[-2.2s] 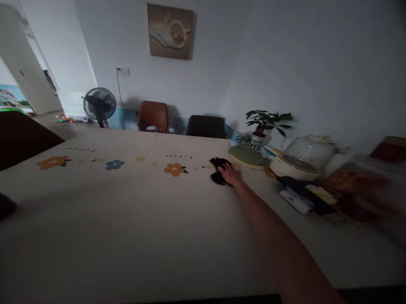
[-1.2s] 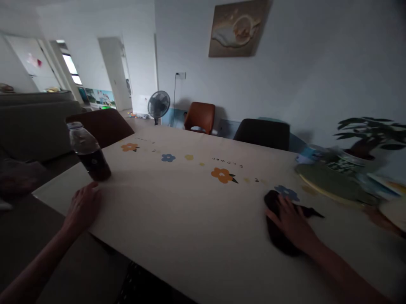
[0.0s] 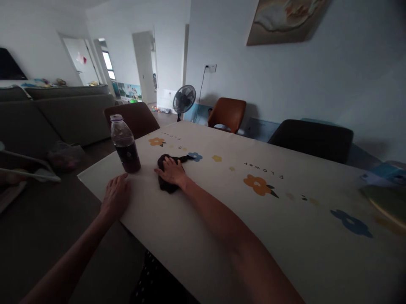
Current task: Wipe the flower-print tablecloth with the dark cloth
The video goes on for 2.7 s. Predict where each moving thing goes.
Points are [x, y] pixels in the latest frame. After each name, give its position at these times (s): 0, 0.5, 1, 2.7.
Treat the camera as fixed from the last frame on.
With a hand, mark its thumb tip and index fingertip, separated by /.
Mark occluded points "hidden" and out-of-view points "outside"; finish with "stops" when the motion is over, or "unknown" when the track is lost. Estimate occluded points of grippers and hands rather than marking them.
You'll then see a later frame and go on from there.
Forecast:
dark cloth: [169, 173] [190, 227] [302, 288] [135, 215]
right hand: [156, 168]/[163, 163] [178, 244]/[173, 215] outside/[304, 296] [115, 232]/[123, 207]

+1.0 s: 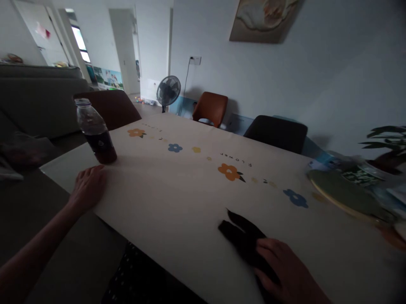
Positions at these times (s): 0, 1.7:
dark cloth: [252, 247] [111, 203]
right hand: [258, 263]/[253, 252] [87, 220]/[97, 197]

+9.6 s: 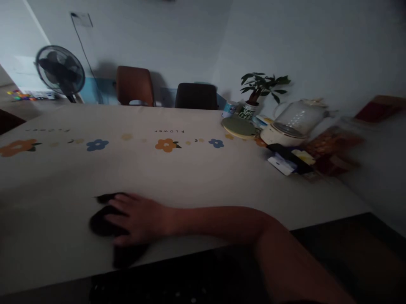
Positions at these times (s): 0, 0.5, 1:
dark cloth: [119, 228] [248, 204] [209, 202]
right hand: [111, 248]/[107, 216] [241, 202]/[238, 187] [218, 182]/[209, 173]

